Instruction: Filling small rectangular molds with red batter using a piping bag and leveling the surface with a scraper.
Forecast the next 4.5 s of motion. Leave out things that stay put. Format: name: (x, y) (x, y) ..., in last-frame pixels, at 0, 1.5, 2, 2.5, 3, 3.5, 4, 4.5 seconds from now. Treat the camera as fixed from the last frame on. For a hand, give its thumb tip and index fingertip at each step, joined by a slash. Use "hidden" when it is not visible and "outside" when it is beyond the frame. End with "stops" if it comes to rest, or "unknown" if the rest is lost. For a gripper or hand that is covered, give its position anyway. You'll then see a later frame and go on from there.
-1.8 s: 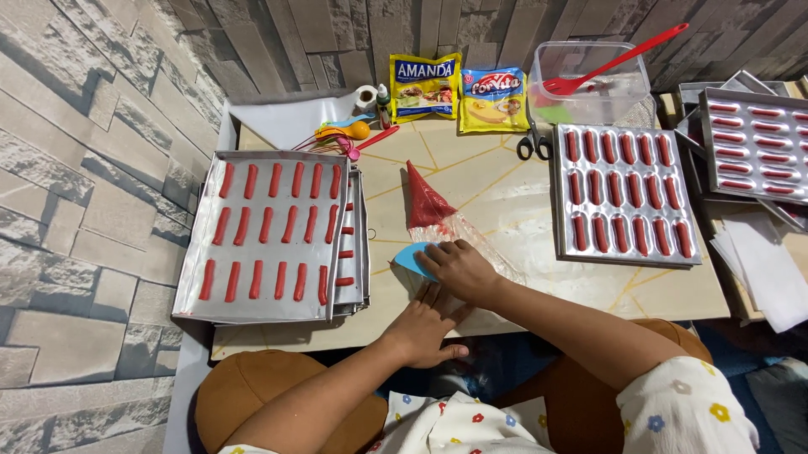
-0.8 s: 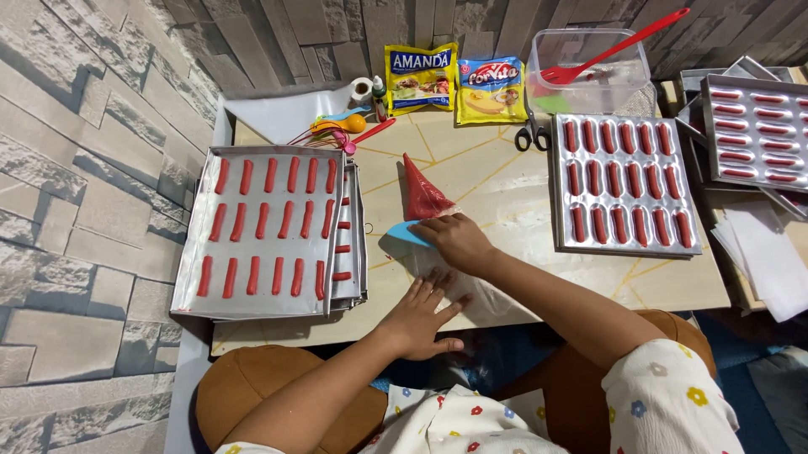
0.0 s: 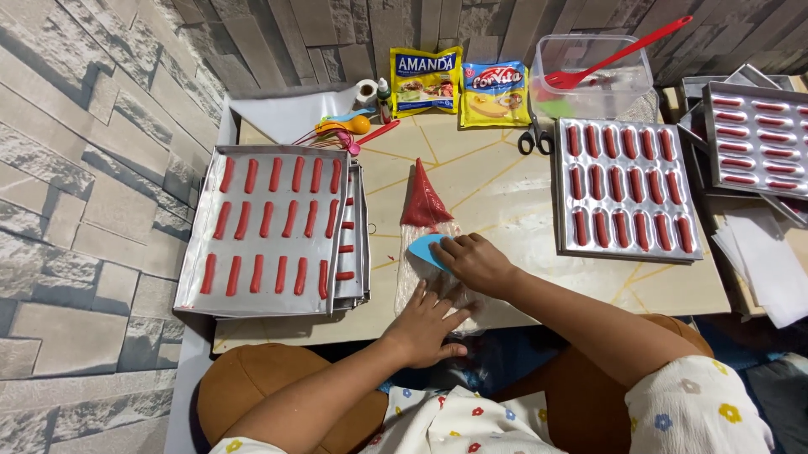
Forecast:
blue plastic scraper: (432, 250) (440, 263) (438, 241) (427, 267) (417, 249) (409, 251) (421, 239) (436, 234)
right hand: (453, 258)/(434, 246) (465, 272)/(442, 261) (465, 254)/(439, 237) (445, 271)/(426, 263) (439, 255)/(419, 244) (428, 256)/(409, 245) (439, 240)/(420, 233) (458, 238)/(439, 229)

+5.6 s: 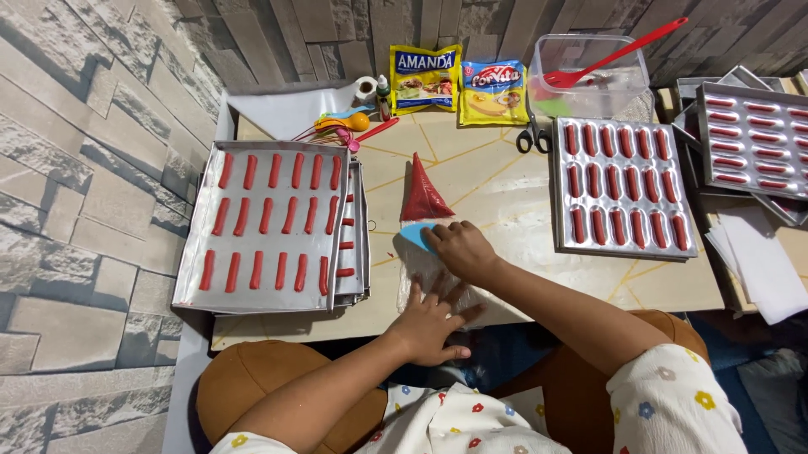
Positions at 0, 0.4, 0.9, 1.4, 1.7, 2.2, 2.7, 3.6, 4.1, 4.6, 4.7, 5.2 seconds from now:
piping bag with red batter: (424, 204) (425, 202) (426, 201) (427, 202) (429, 201) (425, 202) (430, 205) (413, 224) (402, 216) (405, 230) (406, 230) (421, 228)
blue plastic scraper: (424, 236) (414, 233) (422, 237) (489, 196) (497, 189) stops
left hand: (484, 355)/(475, 315) (483, 353)/(470, 322) (473, 353)/(460, 323) (475, 340)/(481, 296) (450, 279)/(447, 238) (423, 241)/(399, 221) (455, 268)/(456, 251) (418, 209)/(411, 204) (413, 203)/(384, 189) (437, 223)/(385, 204) (437, 228)/(389, 207) (436, 235)/(426, 204)
right hand: (445, 245)/(427, 231) (434, 242)/(415, 227) (443, 242)/(423, 230) (493, 206)/(502, 170) (506, 195)/(523, 149) (451, 227)/(454, 218) (435, 232)/(449, 215) (428, 261)/(432, 264) (435, 248)/(437, 230) (437, 257)/(437, 257) (437, 261)/(434, 263) (428, 263)/(430, 280)

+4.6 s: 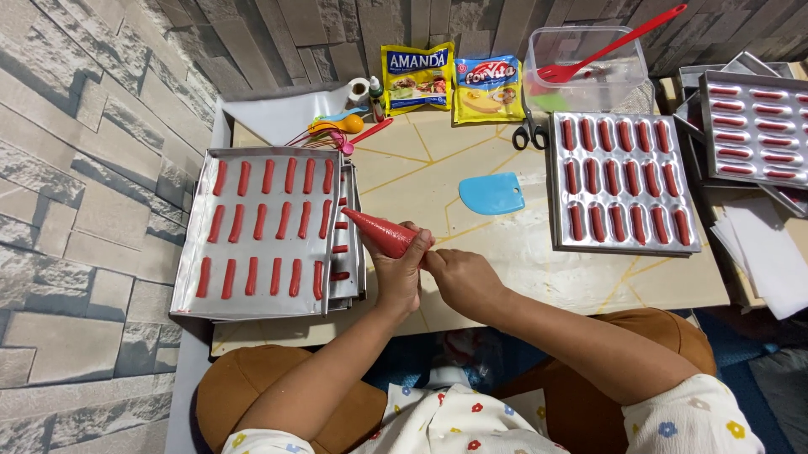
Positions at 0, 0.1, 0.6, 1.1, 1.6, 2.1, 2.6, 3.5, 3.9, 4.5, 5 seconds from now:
piping bag with red batter: (395, 241) (397, 240) (408, 241) (404, 241) (411, 237) (406, 255) (471, 200) (686, 79) (640, 54) stops
blue plastic scraper: (491, 193) (491, 193) (491, 193) (491, 193) (491, 193) (491, 193) (491, 193) (491, 193) (491, 193) (497, 200) (501, 218)
flat metal baking tray with red batter strips: (260, 232) (260, 232) (260, 232) (260, 232) (260, 232) (260, 232) (260, 232) (270, 230) (262, 234) (273, 236) (283, 233)
left hand: (429, 232)/(377, 214) (430, 236)/(382, 217) (425, 246)/(415, 215) (415, 225)/(395, 215) (401, 219)/(399, 195) (384, 222)/(410, 222) (400, 224)/(414, 203) (210, 203)/(198, 190) (206, 212)/(187, 199) (195, 231)/(183, 226) (208, 241)/(195, 230)
right hand: (432, 265)/(432, 265) (432, 269)/(429, 271) (422, 272)/(425, 289) (422, 262)/(426, 280) (427, 252)/(432, 270) (431, 276)/(416, 254) (464, 231)/(464, 203) (626, 77)/(593, 81) (570, 104)/(539, 94) (496, 227)/(511, 176) (521, 217)/(515, 201)

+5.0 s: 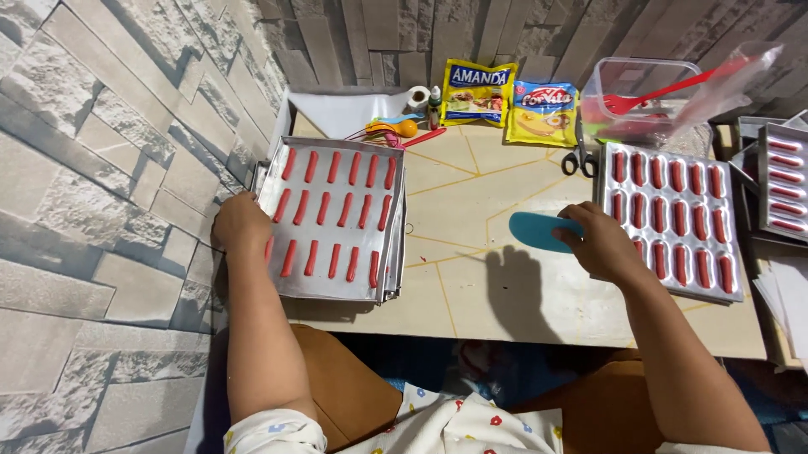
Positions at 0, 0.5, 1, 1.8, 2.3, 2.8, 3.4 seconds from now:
blue plastic scraper: (545, 232) (576, 220) (645, 170) (534, 205) stops
flat metal baking tray with red batter strips: (328, 218) (343, 207) (484, 234) (503, 250) stops
left hand: (263, 214)/(252, 202) (265, 193)/(268, 183) (411, 229)/(410, 198) (438, 268)/(431, 233) (439, 263)/(431, 231) (431, 259)/(436, 235) (431, 260)/(433, 236)
right hand: (562, 236)/(558, 220) (585, 225)/(586, 211) (651, 178)/(657, 179) (549, 213)/(539, 201) (552, 216)/(537, 204) stops

